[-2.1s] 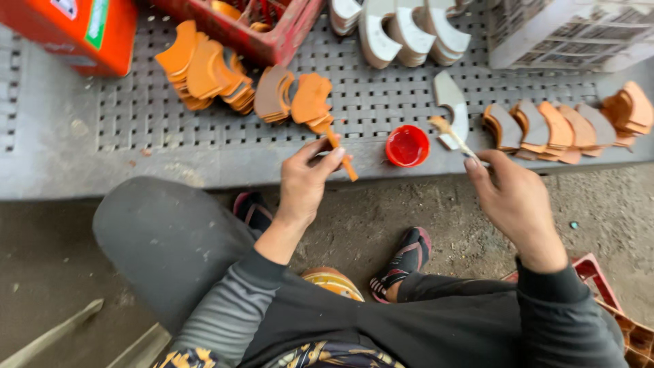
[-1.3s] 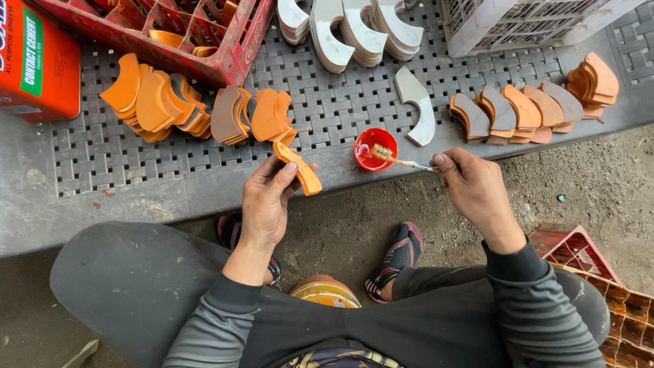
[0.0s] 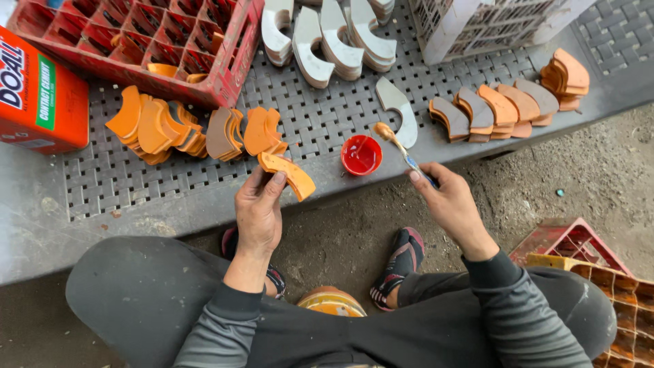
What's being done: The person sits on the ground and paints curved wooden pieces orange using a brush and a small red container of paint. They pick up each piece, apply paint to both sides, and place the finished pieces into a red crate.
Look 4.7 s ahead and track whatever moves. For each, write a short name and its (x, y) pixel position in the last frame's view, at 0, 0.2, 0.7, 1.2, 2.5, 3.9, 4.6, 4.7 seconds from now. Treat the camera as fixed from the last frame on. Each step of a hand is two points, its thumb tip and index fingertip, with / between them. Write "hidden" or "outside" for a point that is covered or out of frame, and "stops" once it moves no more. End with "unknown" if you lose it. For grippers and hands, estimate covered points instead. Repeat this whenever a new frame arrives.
toothbrush with blue and white handle: (405, 154) (406, 151) (396, 155) (401, 153) (404, 153) (398, 149) (344, 204) (346, 185)
curved orange piece: (289, 175) (286, 173) (287, 174) (290, 177) (298, 176) (296, 169) (298, 174) (304, 177)
left hand: (279, 174)/(278, 154) (277, 177)/(278, 156) (279, 177)/(281, 158) (278, 178)/(281, 159) (283, 173)/(288, 156) (283, 168)/(291, 150) (285, 173)/(294, 154) (288, 176)/(296, 155)
right hand: (413, 173)/(412, 172) (416, 172)/(419, 171) (413, 171)/(416, 170) (413, 172)/(415, 174) (422, 166)/(410, 172) (421, 160)/(405, 175) (358, 212)/(359, 203) (361, 199)/(363, 191)

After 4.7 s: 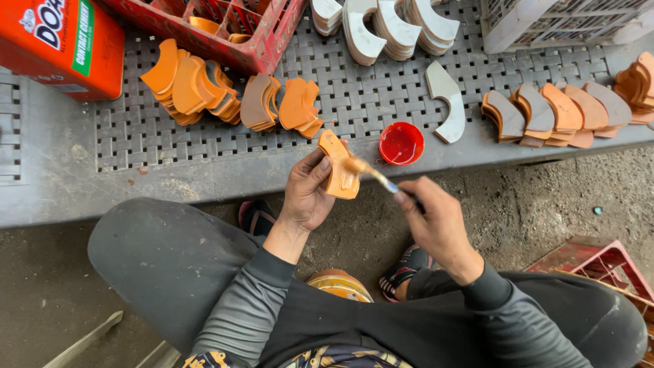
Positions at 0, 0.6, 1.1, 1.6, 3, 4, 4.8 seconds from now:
toothbrush with blue and white handle: (383, 181) (382, 182) (364, 211) (378, 206) (380, 204) (398, 188) (394, 194)
curved orange piece: (340, 166) (343, 171) (337, 171) (333, 171) (333, 170) (361, 207) (356, 203)
left hand: (325, 163)/(336, 142) (330, 167)/(342, 150) (325, 166)/(338, 147) (318, 166)/(332, 149) (318, 169)/(330, 151) (348, 198)/(370, 188) (343, 194)/(363, 182)
right hand: (397, 197)/(400, 189) (391, 200)/(396, 193) (382, 221)/(386, 211) (397, 213)/(401, 205) (392, 218)/(398, 213) (412, 200)/(417, 192) (410, 206)/(415, 196)

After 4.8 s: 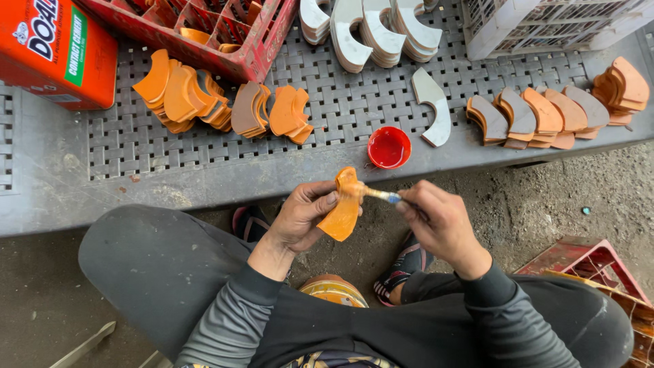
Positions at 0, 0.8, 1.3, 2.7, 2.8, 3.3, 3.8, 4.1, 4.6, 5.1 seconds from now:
toothbrush with blue and white handle: (382, 195) (372, 220) (402, 172) (435, 176) (451, 165) (423, 128) (395, 98) (361, 99) stops
curved orange piece: (344, 205) (329, 190) (347, 208) (330, 185) (312, 180) outside outside outside outside outside
left hand: (331, 196)/(351, 184) (315, 183)/(331, 166) (337, 198)/(358, 188) (322, 179)/(332, 156) (310, 180)/(312, 143) outside outside outside outside outside
right hand: (398, 206)/(402, 197) (392, 226)/(394, 218) (411, 186)/(418, 183) (444, 193)/(444, 192) (456, 184)/(458, 182) (430, 154)/(430, 150) (402, 119)/(409, 117) (371, 116)/(377, 113) (369, 116)/(376, 110) (367, 113)/(374, 107)

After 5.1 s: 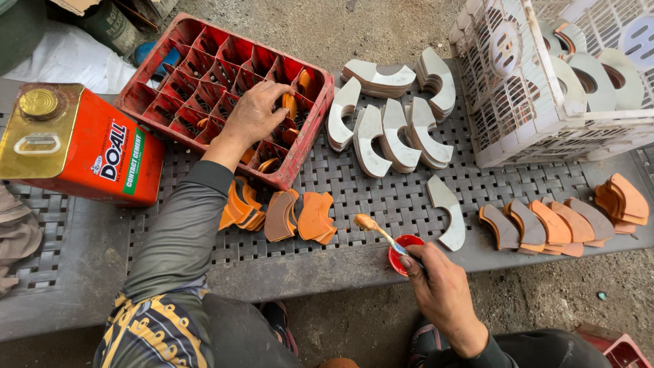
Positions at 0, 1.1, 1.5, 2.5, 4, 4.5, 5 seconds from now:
left hand: (285, 111)/(289, 92) (290, 109)/(290, 94) (293, 107)/(289, 98) (295, 109)/(291, 96) (299, 109)/(294, 96) stops

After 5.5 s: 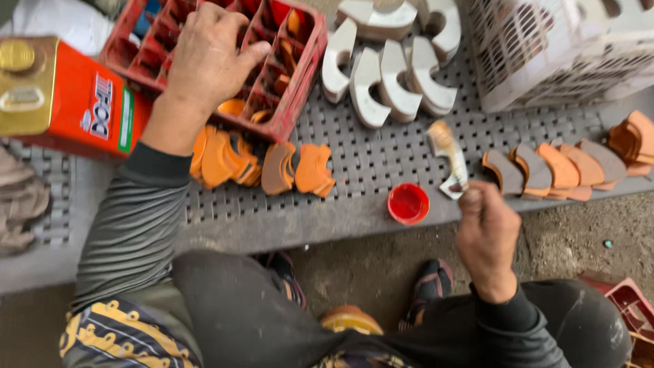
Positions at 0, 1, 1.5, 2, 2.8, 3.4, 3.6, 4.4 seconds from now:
toothbrush with blue and white handle: (456, 164) (495, 201) (492, 203) (488, 209) (498, 203) (461, 215) (436, 212) (510, 197)
curved orange piece with brown back: (275, 169) hidden hidden hidden (376, 183) (419, 226) (416, 222) (383, 192)
curved orange piece: hidden hidden hidden hidden (380, 182) (426, 228) (423, 223) (495, 199)
left hand: (260, 47)/(239, 26) (326, 158)/(307, 158) (312, 148)/(303, 149) (315, 148)/(299, 144) (382, 189)/(373, 177) (421, 229)/(423, 209) (422, 236)/(422, 217) (388, 205)/(395, 184)
right hand: (464, 191)/(460, 188) (483, 221)/(482, 211) (479, 225)/(478, 216) (479, 228)/(479, 221) (492, 220)/(492, 213) (443, 242)/(445, 216) (423, 246)/(424, 220) (496, 209)/(503, 199)

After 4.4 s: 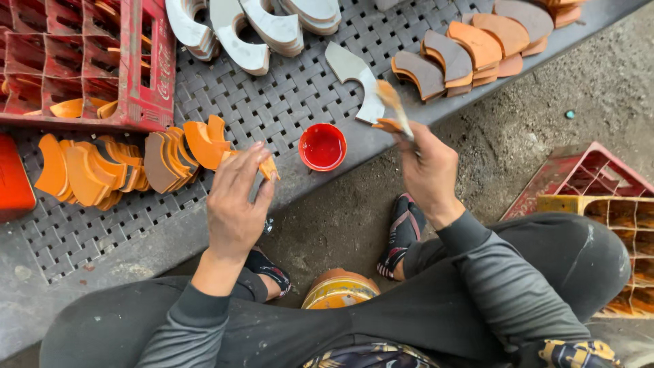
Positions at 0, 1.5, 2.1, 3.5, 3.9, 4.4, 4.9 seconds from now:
toothbrush with blue and white handle: (403, 119) (352, 152) (321, 173) (299, 179) (300, 173) (308, 165) (307, 169)
curved orange piece with brown back: (262, 164) (305, 190) (316, 196) (279, 197) (281, 194) (287, 186) (289, 190)
curved orange piece: (389, 126) (336, 182) (321, 192) (284, 195) (286, 191) (292, 184) (293, 188)
left hand: (273, 175)/(266, 150) (293, 183)/(307, 168) (316, 191)/(326, 175) (255, 192)/(278, 169) (264, 191)/(283, 169) (279, 202)/(287, 176) (284, 207)/(290, 182)
right hand: (394, 136)/(396, 123) (348, 183)/(355, 181) (327, 197)/(333, 198) (300, 223)/(302, 192) (300, 223)/(301, 184) (305, 217)/(307, 178) (307, 221)/(306, 182)

